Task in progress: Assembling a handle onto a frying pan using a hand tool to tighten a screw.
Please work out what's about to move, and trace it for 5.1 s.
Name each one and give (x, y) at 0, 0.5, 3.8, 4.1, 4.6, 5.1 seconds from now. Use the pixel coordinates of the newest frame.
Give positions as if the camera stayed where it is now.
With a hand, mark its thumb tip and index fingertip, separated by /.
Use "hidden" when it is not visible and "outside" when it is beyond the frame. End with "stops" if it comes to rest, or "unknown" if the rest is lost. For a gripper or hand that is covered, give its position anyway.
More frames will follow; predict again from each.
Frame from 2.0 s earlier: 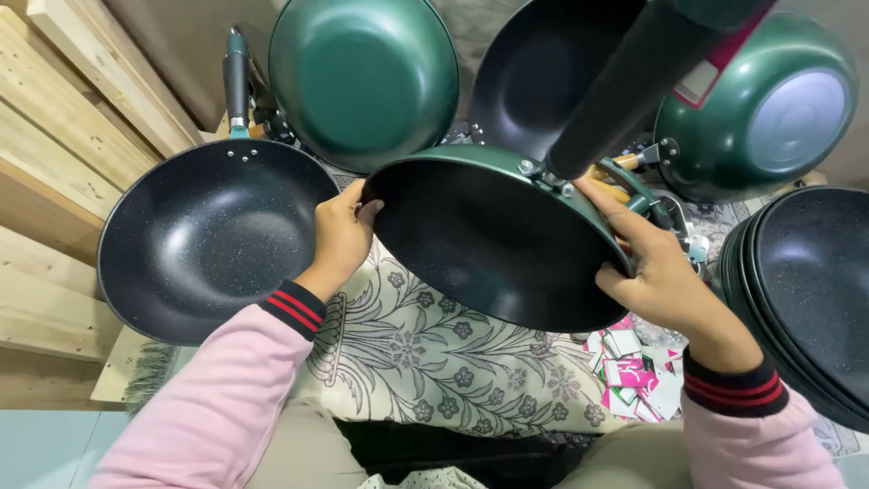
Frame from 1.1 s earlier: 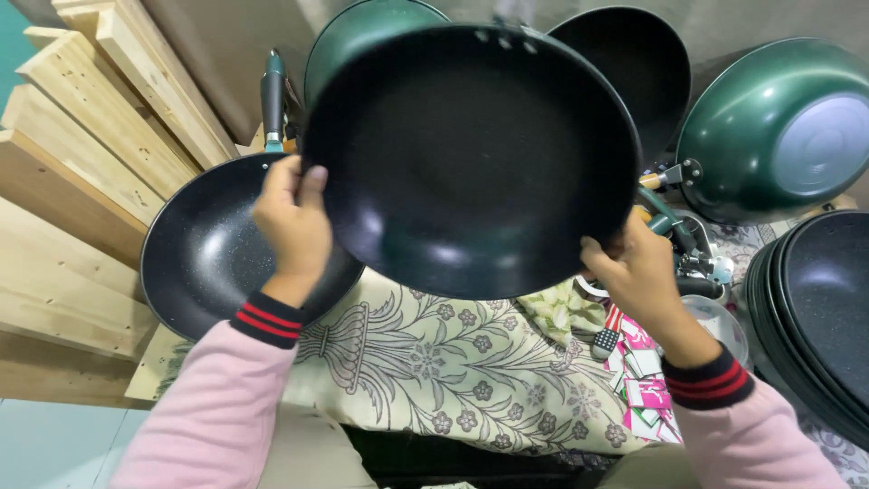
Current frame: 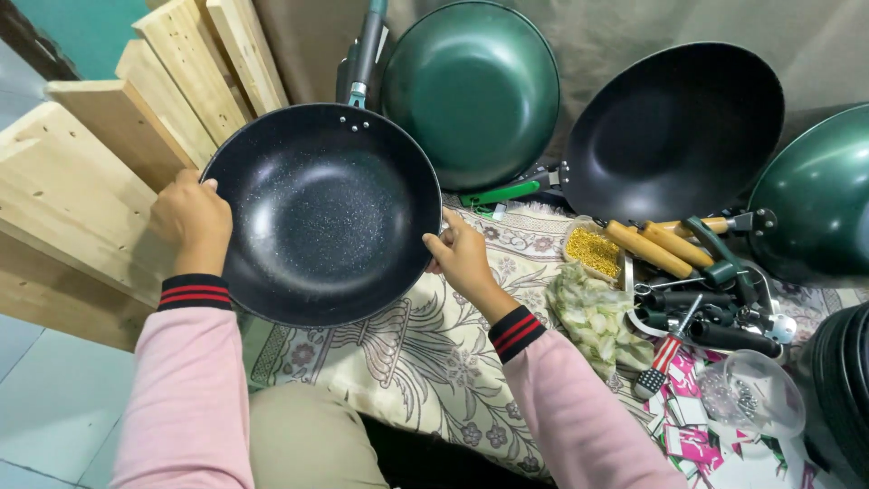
green wok with black handle: (320, 215) (321, 224) (326, 234) stops
green wok without handle: (861, 387) (861, 387) outside (634, 306) (546, 342) (544, 344)
left hand: (208, 185)/(200, 190) (211, 198)/(201, 198) (677, 203)/(697, 156) (523, 220)/(538, 186) (485, 238)/(501, 222) (477, 237)/(477, 241)

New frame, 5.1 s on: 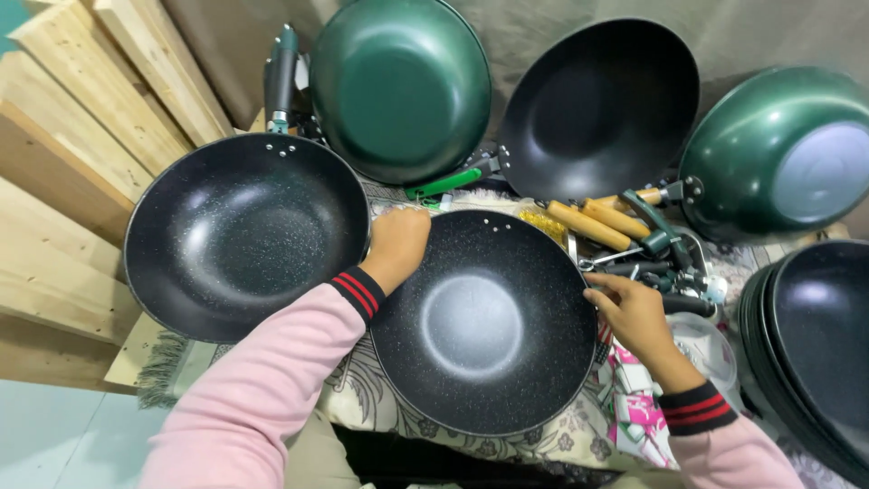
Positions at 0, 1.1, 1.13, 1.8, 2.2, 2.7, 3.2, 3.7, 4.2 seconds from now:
green wok without handle: (483, 322) (462, 326) (463, 325) (461, 329) (459, 331) (457, 334) (455, 332) stops
left hand: (412, 225)/(413, 228) (422, 224)/(427, 226) (424, 225)/(429, 226) (459, 267)/(480, 218) (469, 274)/(490, 225) (482, 270)/(499, 229) (517, 255)/(524, 233) (595, 273)/(595, 267) (595, 284)/(597, 274)
right hand: (587, 293)/(585, 276) (576, 300)/(575, 300) (575, 300)/(574, 299) (570, 326)/(571, 334) (569, 315)/(569, 324) (564, 319)/(570, 332) (598, 279)/(596, 281) (671, 272)/(669, 265) (642, 281)/(640, 264)

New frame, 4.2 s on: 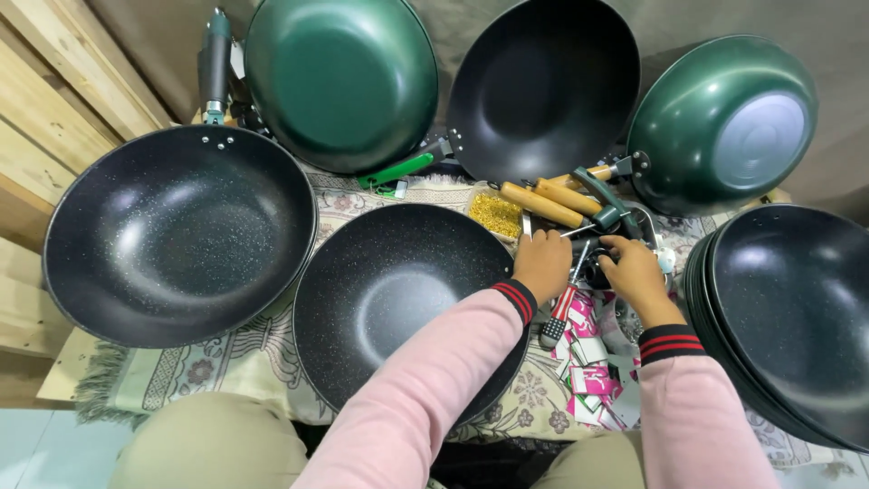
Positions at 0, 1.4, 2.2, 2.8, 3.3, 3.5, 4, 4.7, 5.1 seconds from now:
green wok without handle: (410, 315) (410, 315) (410, 315) (422, 311) (447, 297) (436, 294) (424, 291) (413, 299) (410, 301)
metal handle bracket: hidden (490, 238) (509, 254) (544, 232) (593, 194) (568, 188) (518, 254) (482, 262) (472, 263)
left hand: (558, 262)/(559, 252) (480, 266)/(483, 268) (488, 286)/(484, 287) (534, 342)/(519, 295) (485, 283)/(484, 281) (475, 268)/(453, 275) (451, 245)/(434, 267) (442, 240)/(431, 269) (441, 244)/(431, 270)
right hand: (604, 257)/(602, 241) (502, 248)/(506, 226) (511, 257)/(513, 250) (541, 231)/(544, 233) (582, 194)/(583, 196) (563, 188)/(564, 190) (504, 245)/(502, 242) (471, 257)/(471, 252) (463, 260)/(466, 261)

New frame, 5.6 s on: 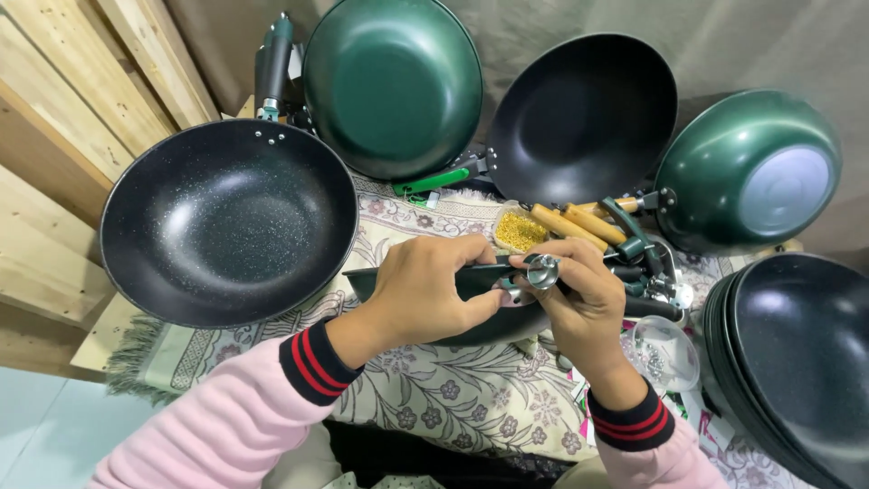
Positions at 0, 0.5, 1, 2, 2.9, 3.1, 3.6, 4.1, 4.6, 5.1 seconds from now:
green wok without handle: (468, 302) (468, 301) (468, 302) (466, 300) (469, 300) (466, 301) (471, 290) (465, 256) stops
metal handle bracket: (528, 277) (524, 274) (522, 276) (523, 277) (522, 276) (520, 280) (507, 258) (474, 220) stops
left hand: (503, 291)/(490, 275) (494, 285)/(485, 266) (493, 290)/(487, 270) (484, 277)/(489, 273) (491, 276)/(487, 272) (503, 295)/(493, 279) (502, 273)/(482, 260) (470, 239)/(452, 226) stops
right hand: (519, 271)/(519, 271) (524, 297)/(526, 245) (523, 296)/(523, 256) (522, 295)/(525, 267) (519, 295)/(524, 268) (516, 298)/(521, 272) (562, 248)/(574, 212) (653, 315)/(651, 315) (635, 350)/(643, 347) (639, 352)/(644, 351)

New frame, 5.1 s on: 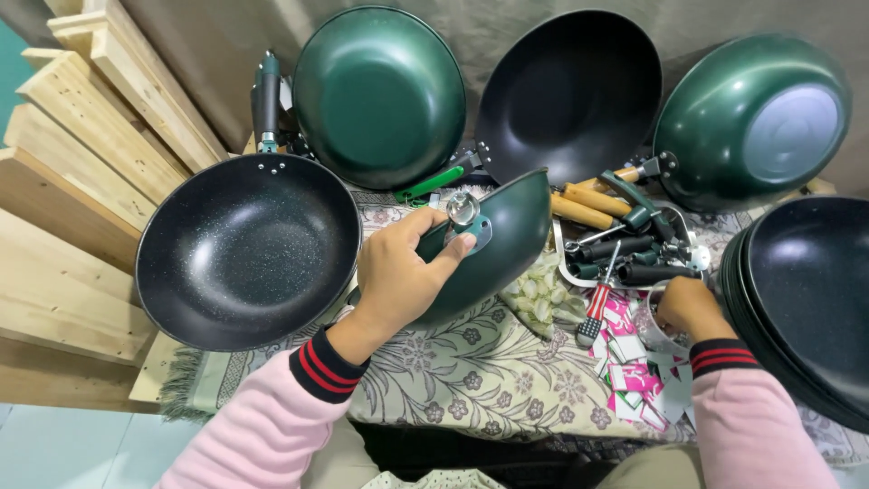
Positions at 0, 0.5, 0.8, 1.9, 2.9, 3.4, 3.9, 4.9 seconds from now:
green wok without handle: (466, 251) (469, 248) (473, 252) (481, 268) (487, 269) stops
metal handle bracket: (468, 220) (471, 221) (473, 224) (492, 241) stops
left hand: (466, 238)/(450, 231) (470, 237)/(447, 235) (475, 238)/(453, 238) (491, 248)/(470, 257) stops
right hand: (667, 322)/(673, 321) (670, 307)/(680, 313) (656, 256)/(647, 248) (482, 260)/(480, 260) (487, 262)/(485, 258) (483, 259)/(482, 257) (481, 254)/(472, 249) (478, 257)/(472, 255)

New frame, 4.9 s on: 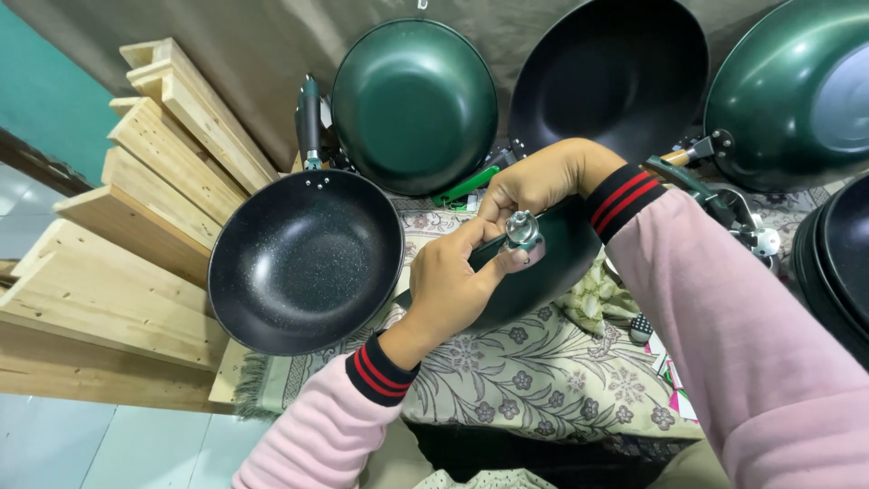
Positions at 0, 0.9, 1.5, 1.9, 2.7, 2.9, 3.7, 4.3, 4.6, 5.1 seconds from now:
green wok without handle: (519, 265) (514, 269) (497, 280) (496, 281) (503, 271) (490, 240) (484, 237) stops
metal handle bracket: (524, 238) (512, 229) (504, 236) (505, 239) (498, 235) (466, 222) (455, 224) (451, 224) stops
left hand: (519, 249)/(498, 258) (511, 241)/(490, 250) (512, 255)/(493, 273) (510, 259)/(498, 273) (501, 249)/(491, 266) (479, 243)/(450, 266) (470, 240)/(447, 271) (464, 240)/(432, 272) (464, 241)/(451, 266) (460, 241)/(444, 267)
right hand: (512, 258)/(505, 257) (520, 246)/(474, 219) (515, 245)/(479, 220) (521, 243)/(481, 218) (527, 236)/(526, 193) (649, 219)/(655, 191) (722, 294)/(707, 298) (739, 300)/(743, 293) (739, 302)/(738, 295) (729, 321)/(728, 313)

